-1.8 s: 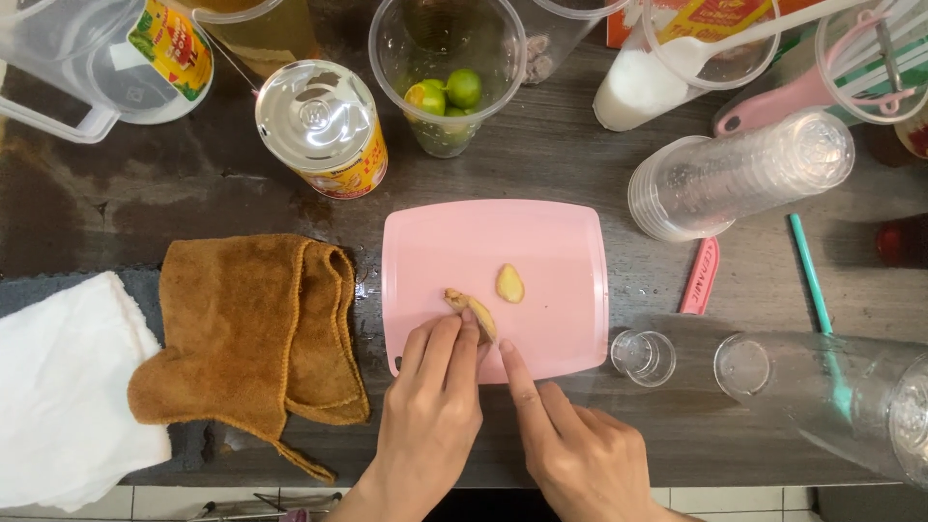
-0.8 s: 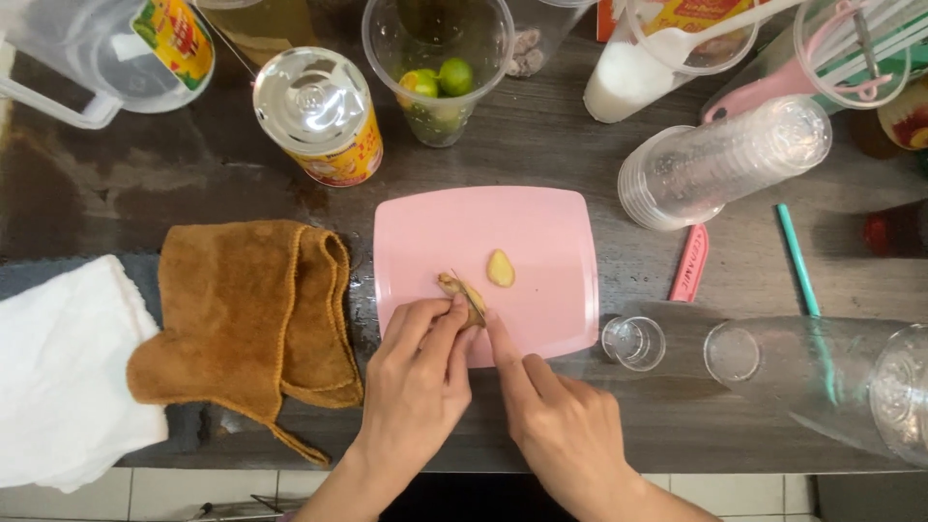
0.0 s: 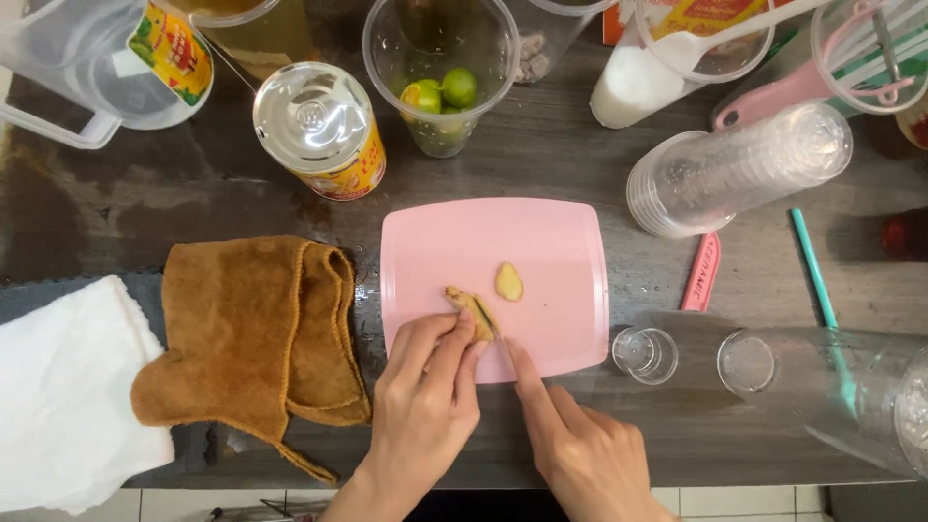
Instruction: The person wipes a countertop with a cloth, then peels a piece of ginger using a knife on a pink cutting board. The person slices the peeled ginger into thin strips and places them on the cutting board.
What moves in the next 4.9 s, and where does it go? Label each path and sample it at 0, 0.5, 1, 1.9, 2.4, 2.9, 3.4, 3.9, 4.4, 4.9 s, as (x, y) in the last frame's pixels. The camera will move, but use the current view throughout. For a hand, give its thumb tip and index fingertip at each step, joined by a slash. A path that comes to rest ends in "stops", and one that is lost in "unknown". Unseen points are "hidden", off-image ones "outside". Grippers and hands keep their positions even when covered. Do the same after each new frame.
small knife with pink handle: (510, 354) (513, 348) (534, 355) (557, 312) (544, 319) (543, 319) (547, 320) (551, 326) (555, 340) (558, 330)
knobby ginger root: (468, 312) (456, 310) (455, 322) (452, 343) hidden hidden hidden hidden hidden hidden
long yellow ginger slice: (489, 313) (491, 308) (497, 312) (505, 264) (504, 264) (494, 262) (503, 270) (509, 275) (511, 285) (512, 290)
left hand: (476, 337)/(471, 317) (456, 333)/(451, 311) (463, 318)/(494, 276) (500, 274)/(508, 262) (499, 279)/(517, 271) (498, 278)/(512, 271) (506, 288)/(517, 272) (509, 294)/(525, 283) (514, 308)/(530, 293) (521, 312)/(540, 305)
right hand: (558, 397)/(515, 351) (536, 401)/(517, 344) (553, 390)/(537, 344) (557, 331)/(542, 259) (544, 333)/(537, 271) (546, 335)/(533, 275) (547, 332)/(542, 278) (552, 342)/(547, 282) (562, 350)/(544, 300) (558, 349)/(549, 301)

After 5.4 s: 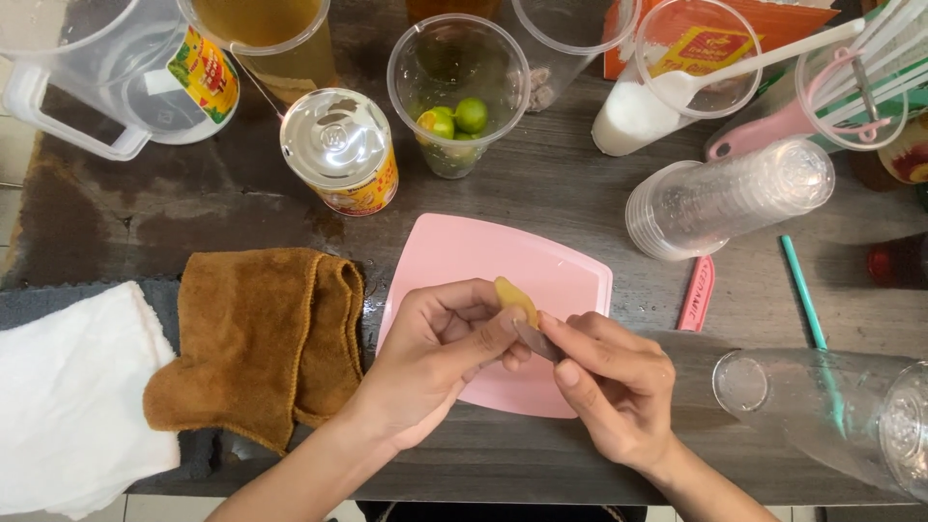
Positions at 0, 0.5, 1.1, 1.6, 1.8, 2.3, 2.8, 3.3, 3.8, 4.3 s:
small knife with pink handle: (557, 355) (561, 354) (567, 364) (565, 365) (569, 373) (567, 369) (567, 360) (565, 357) (568, 370) (566, 382)
long yellow ginger slice: (516, 300) (517, 305) (520, 327) (520, 326) (522, 330) (527, 357) (524, 354) (528, 358) (522, 377) (516, 389)
left hand: (520, 322)/(535, 323) (525, 329)/(539, 326) (527, 350)/(543, 342) (528, 352)/(541, 341) (527, 355)/(538, 344) (529, 362)/(554, 347) (524, 332)/(537, 353) (530, 336)/(548, 361) (530, 351)/(524, 383) (527, 365)/(530, 395)
right hand: (563, 368)/(548, 322) (563, 368)/(549, 321) (572, 377)/(544, 332) (571, 375)/(545, 333) (574, 388)/(544, 334) (574, 383)/(542, 339) (573, 373)/(546, 320) (569, 370)/(549, 320) (575, 380)/(539, 328) (573, 392)/(533, 343)

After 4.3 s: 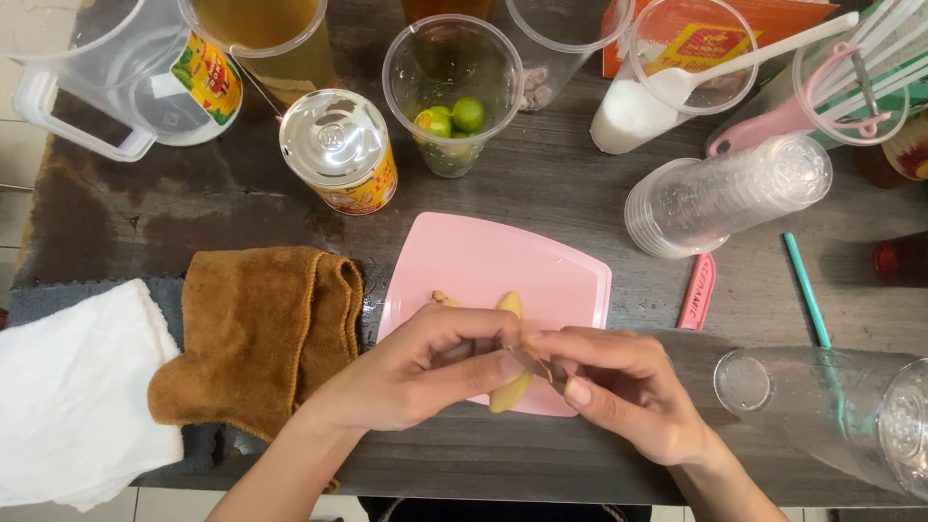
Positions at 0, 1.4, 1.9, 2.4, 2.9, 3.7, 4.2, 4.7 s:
small knife with pink handle: (563, 380) (557, 361) (557, 358) (562, 365) (565, 375) (560, 387) (562, 350) (560, 357)
long yellow ginger slice: (510, 386) (500, 309) (502, 312) (509, 326) (512, 337) (508, 372) (522, 329) (517, 339)
left hand: (521, 362)/(525, 391) (516, 334)/(538, 324) (522, 336)/(540, 332) (522, 344)/(540, 342) (521, 358)/(550, 336) (517, 397)/(550, 379) (519, 350)/(529, 341) (521, 346)/(538, 345)
right hand: (570, 389)/(530, 340) (564, 372)/(538, 320) (563, 370)/(542, 322) (570, 375)/(543, 326) (572, 386)/(539, 333) (567, 397)/(531, 363) (571, 360)/(546, 317) (568, 366)/(539, 325)

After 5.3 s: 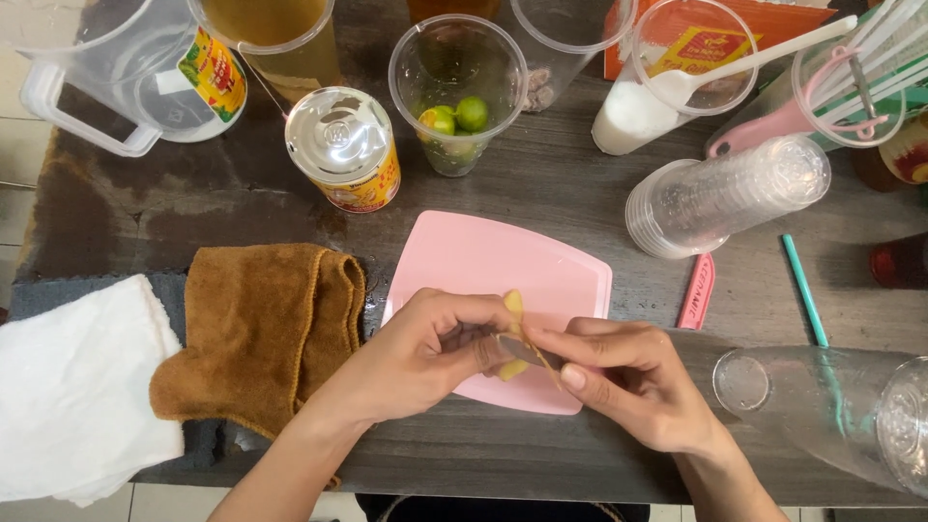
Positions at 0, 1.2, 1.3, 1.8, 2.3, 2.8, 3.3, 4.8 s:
pink cutting board: (496, 313) (496, 313) (496, 313) (496, 313) (496, 313) (499, 315) (494, 305) (493, 293)
small knife with pink handle: (558, 364) (553, 356) (568, 340) (543, 277) (548, 291) (551, 304) (566, 296) (545, 332)
long yellow ginger slice: (513, 360) (515, 373) (510, 365) (455, 288) (469, 292) (425, 284) (424, 317) (423, 298)
left hand: (523, 348)/(545, 351) (526, 364)/(540, 370) (524, 356)/(503, 382) (463, 290)/(455, 309) (477, 315)/(478, 295) (425, 293)/(420, 287) (430, 334)/(427, 313) (423, 316)/(427, 263)
right hand: (566, 373)/(532, 332) (564, 368)/(528, 328) (570, 354)/(542, 316) (566, 315)/(537, 256) (548, 307)/(540, 231) (574, 313)/(538, 281) (569, 312)/(560, 268) (559, 360)/(545, 318)

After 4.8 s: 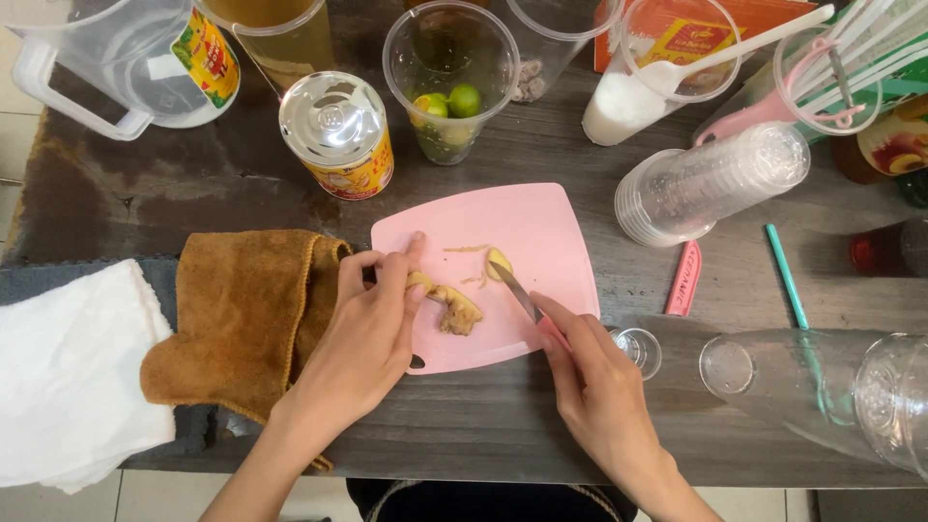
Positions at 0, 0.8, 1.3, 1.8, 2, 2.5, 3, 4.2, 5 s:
small knife with pink handle: (536, 315) (514, 329) (512, 327) (528, 327) (532, 331) (532, 325) (545, 335) (549, 351) (591, 338)
long yellow ginger slice: (416, 281) (395, 264) (394, 263) (388, 279) (399, 306) (419, 301) (482, 312) (526, 333) (530, 336)
oval yellow ginger slice: (499, 264) (499, 264) (499, 264) (499, 264) (499, 264) (505, 273) (536, 273) stops
left hand: (417, 299)/(421, 247) (398, 261)/(401, 284) (397, 260)/(402, 282) (392, 283)/(396, 296) (399, 313)/(399, 311) (417, 313)/(422, 313) (483, 327)/(486, 296) (516, 371)/(494, 348) (479, 372)/(522, 352)
right hand: (551, 342)/(537, 301) (526, 353)/(511, 316) (526, 350)/(509, 313) (540, 349)/(527, 309) (543, 355)/(534, 313) (550, 369)/(536, 322) (560, 366)/(546, 315) (560, 376)/(551, 344) (600, 367)/(598, 324)

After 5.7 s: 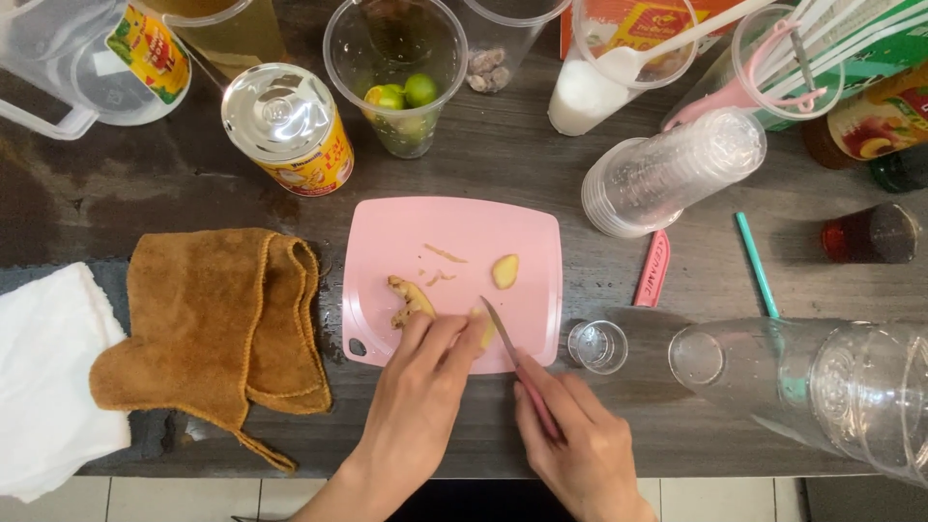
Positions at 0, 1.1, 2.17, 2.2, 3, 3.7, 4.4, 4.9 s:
small knife with pink handle: (518, 362) (510, 366) (504, 357) (502, 349) (508, 363) (516, 375) (500, 347) (508, 367)
right hand: (524, 386)/(519, 357) (520, 398)/(513, 362) (521, 392)/(509, 353) (517, 389)/(508, 350) (521, 403)/(514, 367) (530, 415)/(523, 379) (510, 387)/(507, 347) (522, 408)/(513, 372)

